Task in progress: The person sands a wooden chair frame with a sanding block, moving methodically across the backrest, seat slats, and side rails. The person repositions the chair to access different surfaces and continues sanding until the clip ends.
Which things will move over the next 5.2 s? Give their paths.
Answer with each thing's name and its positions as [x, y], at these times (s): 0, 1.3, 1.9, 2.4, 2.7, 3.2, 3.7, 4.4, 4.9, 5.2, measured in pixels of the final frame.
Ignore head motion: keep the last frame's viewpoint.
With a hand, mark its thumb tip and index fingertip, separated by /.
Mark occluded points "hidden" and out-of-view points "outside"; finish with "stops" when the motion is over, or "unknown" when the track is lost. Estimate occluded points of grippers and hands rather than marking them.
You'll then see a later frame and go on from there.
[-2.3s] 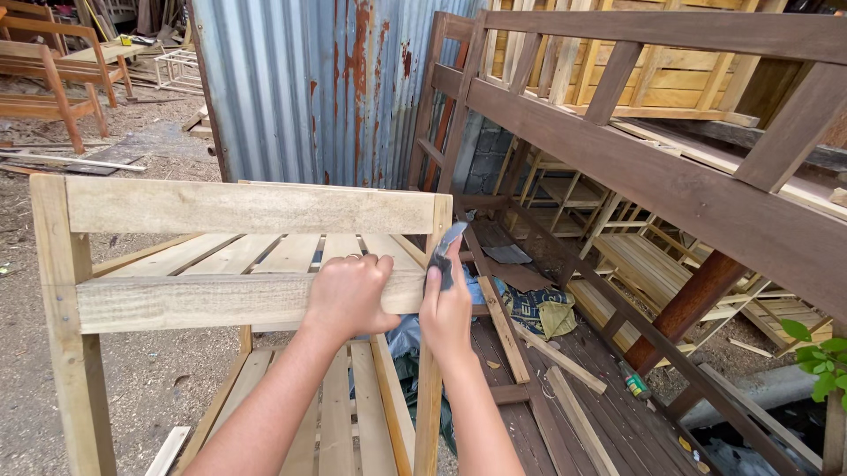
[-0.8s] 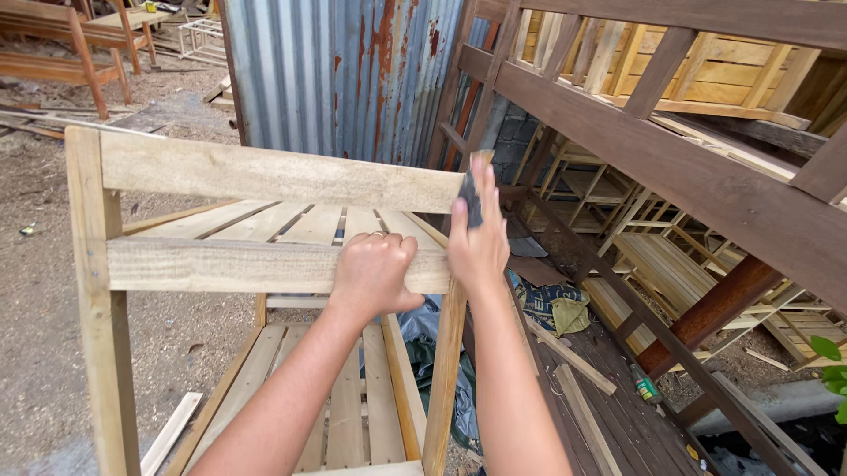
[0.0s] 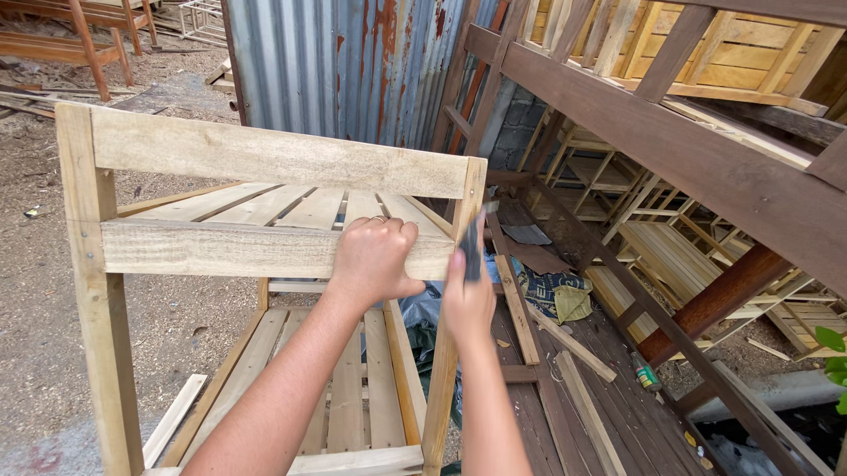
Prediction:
pale wooden slatted frame: [291, 278] [311, 252] [320, 235] [320, 228] [312, 234] [341, 232] [341, 257] [357, 241] [354, 233] [350, 243]
sandpaper sheet, dark with tan backing: [471, 246] [500, 285] [521, 233] [505, 277] [507, 246] [502, 312] [496, 337] [494, 237] [473, 262] [469, 252]
left hand: [410, 277]/[396, 248] [441, 257]/[427, 230] [450, 241]/[438, 214] [451, 234]/[437, 204] [451, 232]/[436, 204] [462, 208]/[449, 180] [446, 328]/[437, 336] [450, 297]/[438, 310] [436, 303]/[422, 317] [432, 315]/[417, 328]
right hand: [457, 254]/[481, 217] [486, 284]/[487, 274] [505, 231]/[538, 195] [491, 287]/[503, 264] [492, 256]/[489, 248] [483, 315]/[488, 305] [484, 327]/[489, 320] [477, 239]/[486, 237] [463, 258]/[478, 246] [453, 256]/[482, 241]

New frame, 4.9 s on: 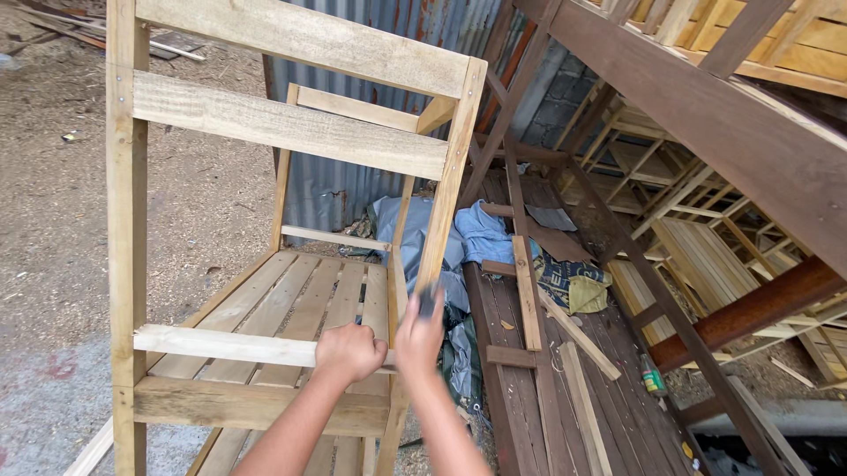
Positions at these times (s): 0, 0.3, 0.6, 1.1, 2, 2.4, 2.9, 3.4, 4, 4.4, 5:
pale wooden slatted frame: [291, 251] [288, 261] [285, 267] [286, 264] [282, 247] [288, 249] [280, 244] [277, 248] [271, 242] [265, 250] [243, 253]
sandpaper sheet, dark with tan backing: [427, 301] [423, 290] [434, 311] [375, 323] [410, 250] [418, 236] [409, 269] [405, 299] [414, 225] [380, 341] [353, 326]
left hand: [378, 343]/[363, 354] [374, 354]/[358, 363] [376, 344]/[377, 349] [363, 319]/[362, 318] [437, 254]/[423, 235] [444, 231]/[440, 234] [432, 272]/[434, 261] [426, 299]/[428, 279] [418, 245]/[421, 246] [385, 354]/[395, 334] [367, 331]/[370, 318]
right hand: [414, 298]/[439, 282] [403, 293]/[441, 278] [420, 328]/[429, 306] [417, 312]/[414, 309] [434, 315]/[407, 311] [440, 313]/[408, 321] [438, 317]/[409, 316] [435, 312]/[406, 318] [428, 308]/[403, 317] [421, 312]/[395, 312] [398, 326]/[378, 312]

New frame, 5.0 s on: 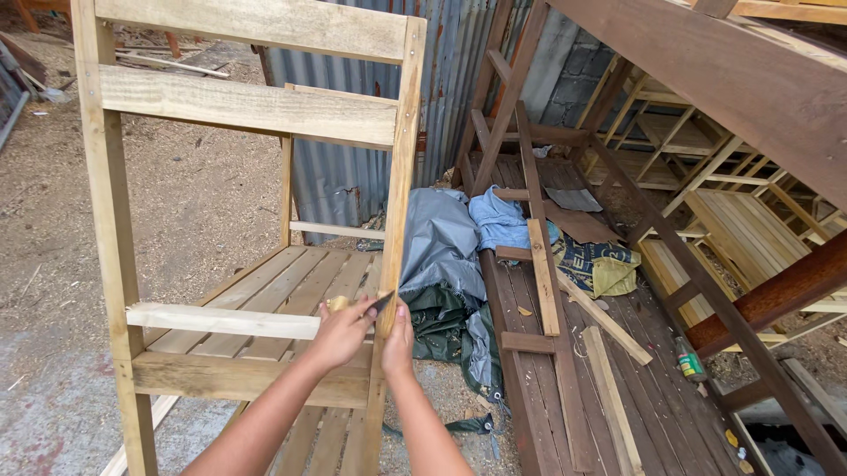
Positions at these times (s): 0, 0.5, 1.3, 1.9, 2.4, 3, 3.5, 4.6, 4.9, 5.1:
pale wooden slatted frame: [258, 245] [251, 238] [245, 232] [242, 235] [252, 234] [256, 240] [264, 244] [259, 255] stops
sandpaper sheet, dark with tan backing: [363, 307] [356, 268] [344, 192] [355, 210] [362, 180] [395, 160] [381, 146] [397, 254] [395, 219] [382, 293]
left hand: [375, 311]/[378, 299] [390, 261]/[371, 221] [385, 235]/[398, 203] [386, 247]/[393, 228] [392, 217]/[389, 202] [409, 183]/[416, 133] [416, 180]/[409, 131] [420, 274]/[398, 229] [421, 246]/[396, 201] [412, 314]/[391, 268]
right hand: [406, 306]/[387, 294] [394, 314]/[385, 302] [384, 306]/[373, 295] [385, 309]/[374, 299] [396, 305]/[383, 296] [404, 312]/[387, 301] [402, 307]/[384, 299] [378, 323]/[387, 302] [399, 314]/[389, 298] [372, 322]/[382, 298]

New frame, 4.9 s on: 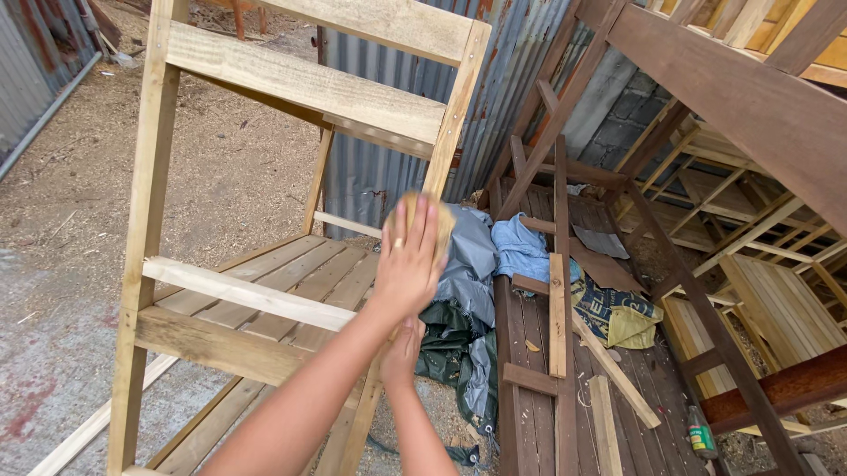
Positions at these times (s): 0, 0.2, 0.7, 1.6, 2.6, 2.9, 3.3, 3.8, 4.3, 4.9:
pale wooden slatted frame: [288, 238] [286, 238] [282, 236] [279, 239] [314, 276] [328, 283] [335, 292] [342, 289] [324, 281] [320, 283]
sandpaper sheet, dark with tan backing: [423, 225] [396, 294] [398, 290] [421, 170] [352, 321] [187, 290] [337, 326] [212, 288] [271, 302] [304, 300]
left hand: [443, 256]/[428, 207] [422, 321]/[410, 272] [424, 314]/[410, 263] [432, 184]/[428, 159] [396, 339]/[389, 325] [233, 287]/[224, 286] [361, 346]/[356, 337] [250, 295]/[249, 286] [311, 318]/[307, 321] [212, 249]/[160, 230]
right hand: [408, 320]/[401, 303] [381, 322]/[395, 301] [374, 328]/[397, 304] [404, 327]/[395, 309] [429, 323]/[414, 311] [438, 334]/[415, 326] [450, 340]/[433, 329] [439, 338]/[439, 332] [320, 333]/[319, 284] [314, 311]/[330, 308]

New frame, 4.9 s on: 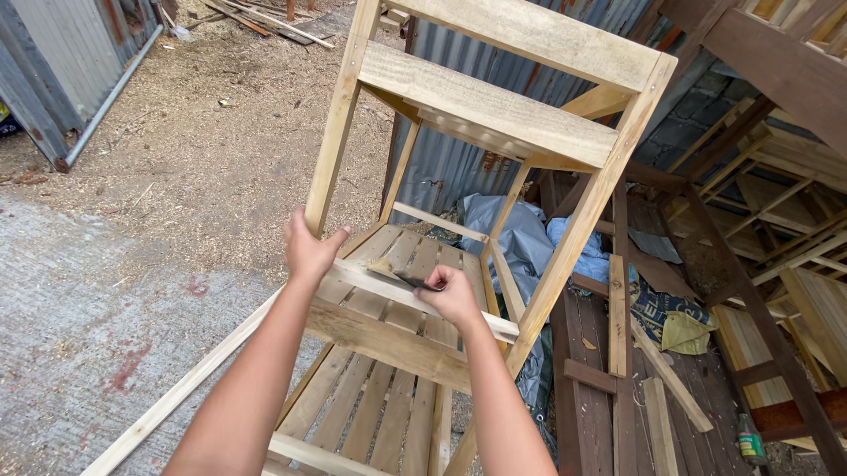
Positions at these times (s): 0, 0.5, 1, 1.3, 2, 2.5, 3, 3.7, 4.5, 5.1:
pale wooden slatted frame: [430, 264] [439, 261] [451, 280] [445, 281] [445, 282] [445, 278] [445, 278] [447, 284] [451, 286] [456, 282]
sandpaper sheet, dark with tan backing: [408, 279] [341, 290] [361, 302] [335, 288] [368, 306] [370, 299] [399, 287] [378, 302] [356, 291] [358, 287]
left hand: [336, 225]/[293, 204] [330, 244]/[329, 249] [323, 259]/[334, 263] [323, 254]/[331, 258] [340, 225]/[350, 237] [345, 220]/[355, 233] [348, 216]/[355, 231] [350, 221]/[356, 234] [353, 222]/[360, 233] [360, 217]/[366, 229]
right hand: [417, 290]/[432, 288] [353, 316]/[354, 277] [338, 320]/[348, 286] [331, 313]/[341, 280] [327, 314]/[347, 283] [328, 314]/[351, 279] [418, 316]/[404, 282] [337, 306]/[350, 274] [355, 301]/[348, 282] [347, 283]/[351, 281]

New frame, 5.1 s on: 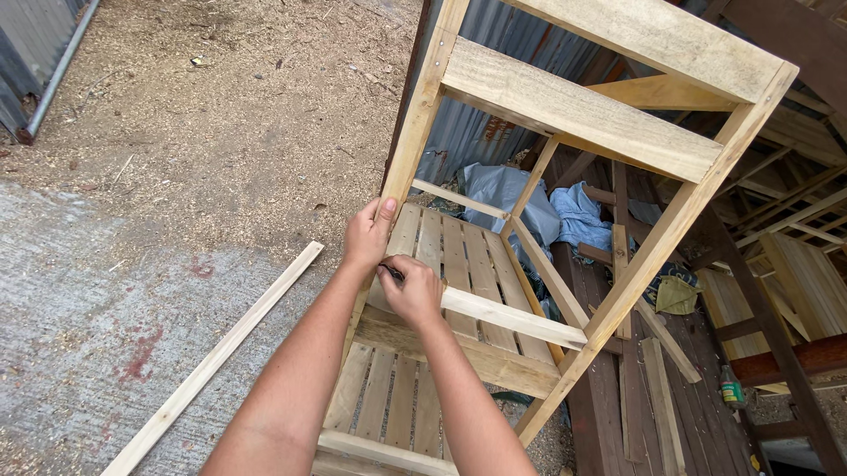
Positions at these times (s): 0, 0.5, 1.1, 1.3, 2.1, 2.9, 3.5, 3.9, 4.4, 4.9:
pale wooden slatted frame: [492, 264] [495, 264] [495, 265] [494, 263] [493, 262] [490, 258] [480, 265] [475, 266] [473, 272] [466, 277]
sandpaper sheet, dark with tan backing: [393, 272] [396, 262] [395, 266] [399, 268] [423, 281] [425, 276] [489, 305] [425, 289] [471, 308] [473, 313]
left hand: [393, 199]/[393, 211] [396, 200]/[393, 217] [395, 200]/[392, 213] [388, 221]/[378, 230] [379, 229]/[373, 248] [377, 224]/[374, 238] [368, 227]/[367, 233] [362, 227]/[337, 214] [428, 273]/[427, 274] [418, 273]/[421, 272]
right hand: [381, 270]/[385, 267] [404, 255]/[400, 253] [399, 247]/[402, 251] [402, 241]/[411, 242] [389, 288]/[388, 260] [389, 296]/[385, 266] [453, 315]/[460, 289] [404, 311]/[398, 273] [446, 319]/[451, 285] [460, 332]/[447, 298]

